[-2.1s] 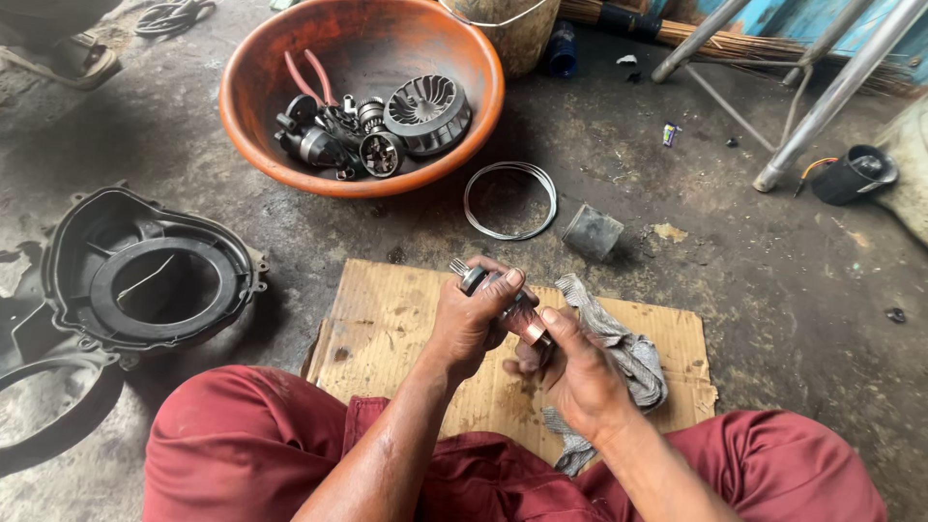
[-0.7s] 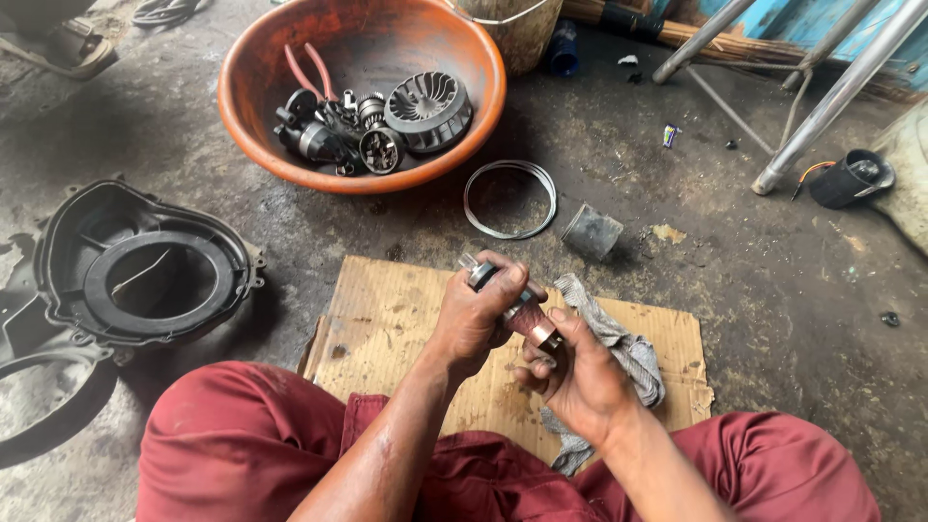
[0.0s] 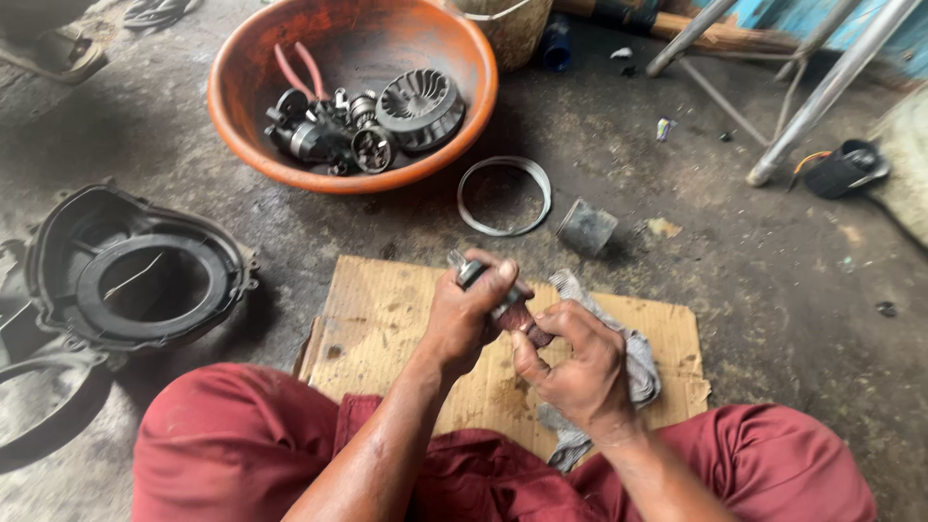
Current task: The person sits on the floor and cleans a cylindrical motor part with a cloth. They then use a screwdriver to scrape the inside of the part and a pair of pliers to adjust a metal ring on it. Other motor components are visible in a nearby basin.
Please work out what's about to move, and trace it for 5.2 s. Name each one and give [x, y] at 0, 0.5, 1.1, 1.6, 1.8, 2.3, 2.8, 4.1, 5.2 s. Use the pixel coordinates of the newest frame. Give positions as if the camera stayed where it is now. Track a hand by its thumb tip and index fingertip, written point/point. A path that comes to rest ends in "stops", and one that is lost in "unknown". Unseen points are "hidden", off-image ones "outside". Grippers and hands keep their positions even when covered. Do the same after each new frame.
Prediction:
copper-wound motor armature: [502, 300] [494, 296] [456, 283] [500, 302] [530, 324] [504, 300] [411, 282] [325, 264] [318, 271]
grey striped cloth: [632, 365] [632, 365] [592, 380] [537, 347] [565, 379] [617, 377] [598, 395] [622, 410] [609, 391]
dark red sandpaper strip: [538, 335] [546, 326] [487, 420] stops
left hand: [508, 265]/[505, 271] [490, 258]/[481, 266] [449, 242]/[457, 256] [494, 264]/[508, 279] [524, 289]/[529, 301] [504, 272]/[509, 274] [429, 238]/[409, 254] [377, 294]/[354, 248] [376, 289]/[341, 233]
right hand: [520, 338]/[542, 327] [527, 329]/[543, 321] [625, 344]/[635, 338] [568, 327]/[558, 309] [584, 297]/[577, 300] [667, 286]/[674, 298] [589, 350]/[591, 326] [569, 346]/[582, 329] [573, 246]/[609, 186]

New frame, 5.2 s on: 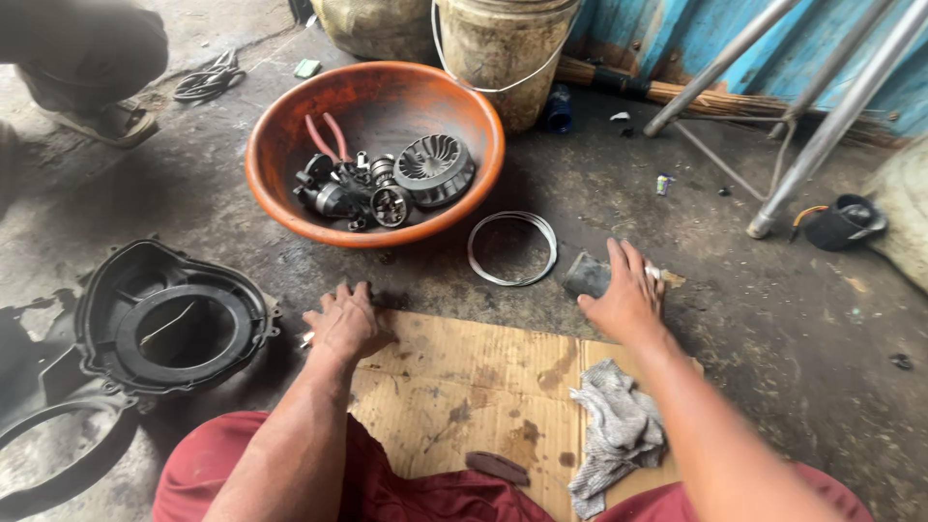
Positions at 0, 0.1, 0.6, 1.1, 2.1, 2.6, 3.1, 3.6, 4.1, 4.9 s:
grey striped cloth: [615, 431] [615, 431] [615, 431] [615, 431] [498, 393] [569, 388] [536, 393] [518, 389] [494, 351] [583, 393]
dark cylindrical motor housing: [589, 277] [587, 277] [568, 331] [565, 336] [500, 341] [508, 348] [506, 352] [504, 354] [487, 365] [514, 348]
left hand: [393, 339]/[362, 286] [386, 334]/[363, 288] [385, 310]/[363, 274] [490, 295]/[534, 332] [447, 314]/[495, 316] [459, 307]/[496, 318] [477, 319]/[507, 322] [483, 322]/[514, 318] [464, 318]/[497, 303] [478, 302]/[509, 309]
right hand: [580, 298]/[613, 242] [579, 301]/[604, 242] [565, 368]/[574, 297] [538, 386]/[565, 296] [495, 416]/[511, 358] [582, 382]/[558, 355] [542, 275]/[522, 280] [485, 295]/[511, 279] [431, 451]/[486, 340] [637, 347]/[589, 340]

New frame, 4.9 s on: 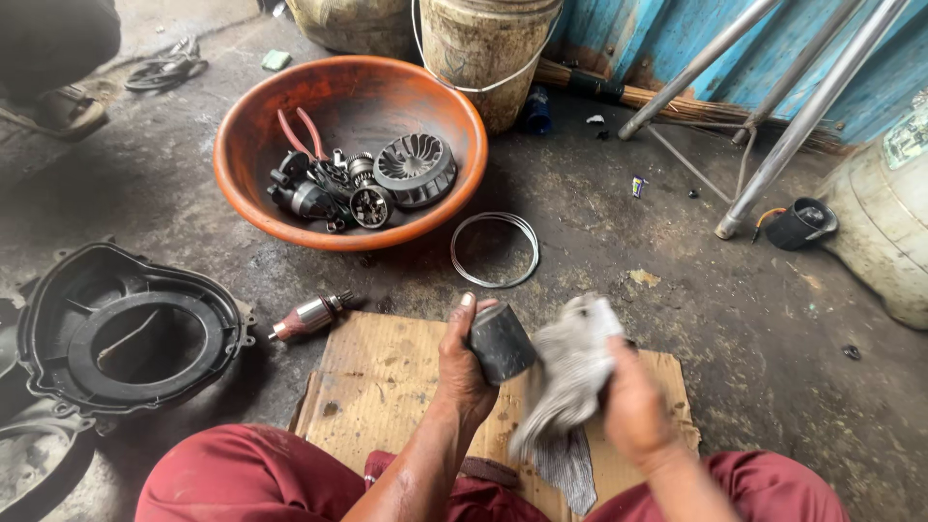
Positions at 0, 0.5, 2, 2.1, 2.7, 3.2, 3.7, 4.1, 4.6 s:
grey striped cloth: [568, 384] [527, 349] [600, 365] stops
dark cylindrical motor housing: [502, 342] [496, 334] [542, 370] [528, 356] [488, 324] [489, 343] [474, 337] [465, 343] [453, 348]
round metal motor end cap: [370, 206] [370, 206] [370, 206] [370, 206] [370, 206] [370, 206] [370, 206] [370, 206] [329, 173]
left hand: [464, 298]/[494, 304] [447, 300]/[500, 307] [493, 312]/[549, 347] [484, 305]/[546, 341] [518, 316]/[496, 307] [506, 327]/[465, 319] [474, 294]/[436, 292] [326, 197]/[322, 196] [291, 184]/[286, 179]
right hand: [619, 338]/[572, 333] [505, 370]/[512, 353] [641, 295]/[617, 293] [634, 302]/[607, 298] [487, 470]/[492, 432] [529, 398]/[550, 395] [492, 368]/[502, 280] [465, 386]/[473, 309] [451, 392]/[462, 313]

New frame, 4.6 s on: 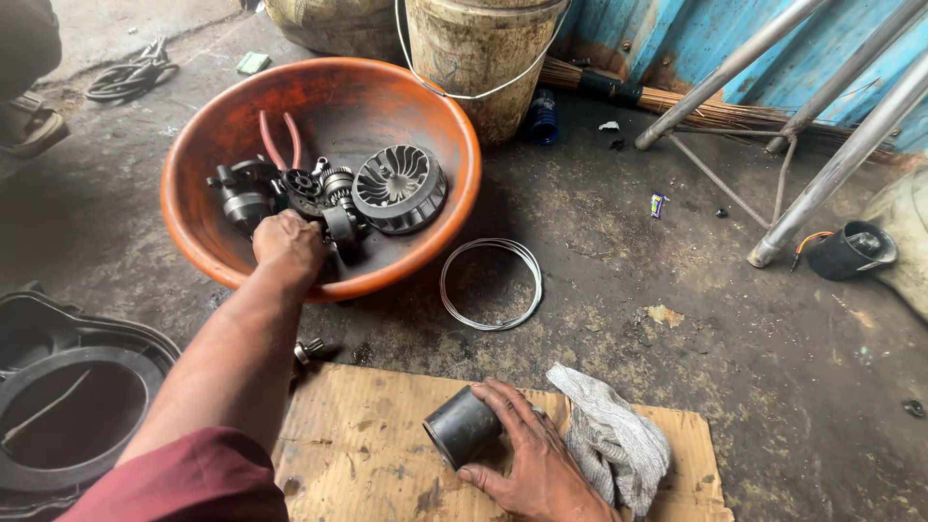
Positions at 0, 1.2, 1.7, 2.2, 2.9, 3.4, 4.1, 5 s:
dark cylindrical motor housing: [464, 425] [503, 426] [505, 423] [510, 451] stops
green-handled screwdriver: hidden [568, 442] [597, 449] [563, 416] [543, 423] [534, 412] [526, 379] [232, 441]
round metal motor end cap: [342, 232] [388, 257] stops
left hand: [309, 240]/[305, 235] [516, 457]/[493, 383] [536, 444]/[489, 377] [543, 414]/[542, 411] [518, 385]/[510, 375] [533, 392]/[514, 386] [552, 394]/[550, 371] outside
right hand: [461, 478]/[476, 383] [554, 421]/[548, 412] [590, 416]/[578, 417] [585, 400]/[626, 357] [556, 434]/[552, 426] [553, 424]/[553, 434] [553, 424]/[554, 399] [550, 456]/[551, 429]

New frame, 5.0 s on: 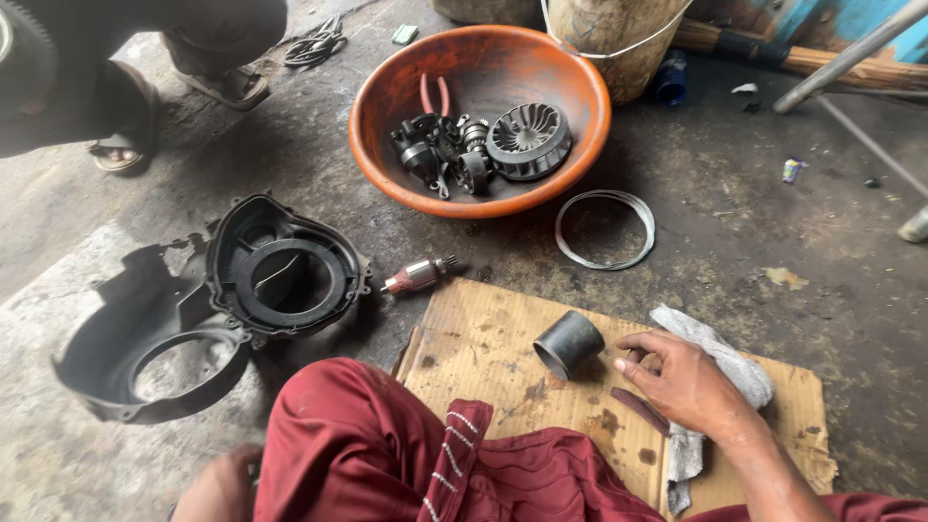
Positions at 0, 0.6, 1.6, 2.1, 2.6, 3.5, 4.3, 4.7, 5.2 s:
green-handled screwdriver: [340, 301] [157, 311] [624, 273] [603, 281] [610, 273] [620, 266] [794, 297] [644, 282] [625, 278]
pliers with one pink grip: hidden [178, 305] [753, 256] [688, 317] [695, 305] [665, 290] [675, 315] stops
left hand: [271, 470]/[270, 445] [117, 344]/[124, 312] [613, 279]/[629, 270] [595, 273]/[600, 286] [596, 268]/[598, 278] [600, 275]/[624, 255] [623, 290]/[642, 297] [589, 251]/[588, 244] [602, 259]/[602, 253]
right hand: [616, 363]/[619, 343] [619, 347]/[615, 323] [738, 324]/[741, 255] [698, 304]/[686, 300] [666, 308]/[692, 242] [664, 323]/[686, 261] [824, 283]/[814, 285] [698, 296]/[689, 288] [673, 304]/[680, 294]

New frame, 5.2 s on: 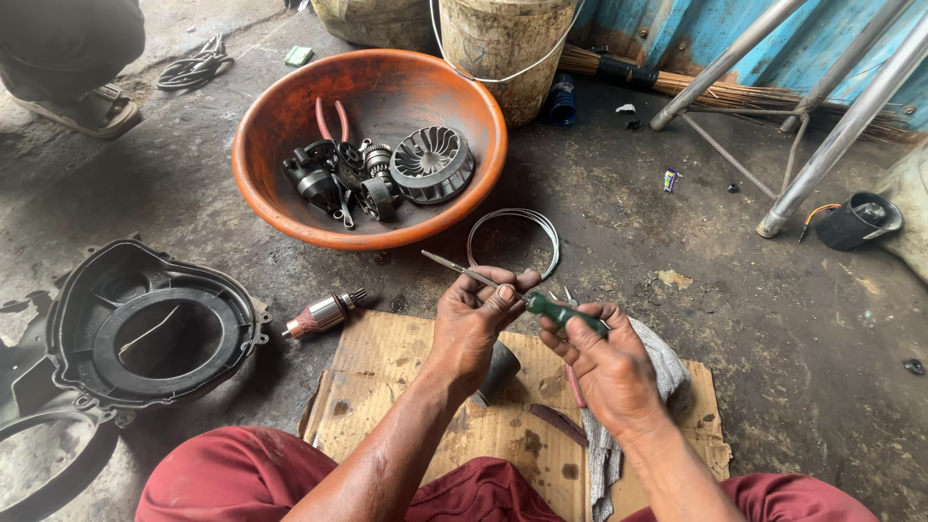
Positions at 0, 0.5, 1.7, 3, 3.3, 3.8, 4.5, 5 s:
dark cylindrical motor housing: [492, 371] [492, 371] [520, 365] stops
green-handled screwdriver: [534, 302] [537, 314] [610, 352] [576, 374] [591, 375] [587, 370] [588, 377] [577, 383]
left hand: [509, 285]/[509, 279] [439, 245]/[455, 250] [549, 402]/[497, 330] [528, 396]/[510, 360] [531, 400]/[519, 355] [527, 398]/[515, 357] stops
right hand: [579, 323]/[586, 313] [577, 323]/[556, 328] [570, 339]/[579, 344] [538, 353]/[547, 357] [547, 350]/[554, 359] [549, 350]/[557, 358] [548, 354]/[554, 362] [541, 360]/[547, 368]

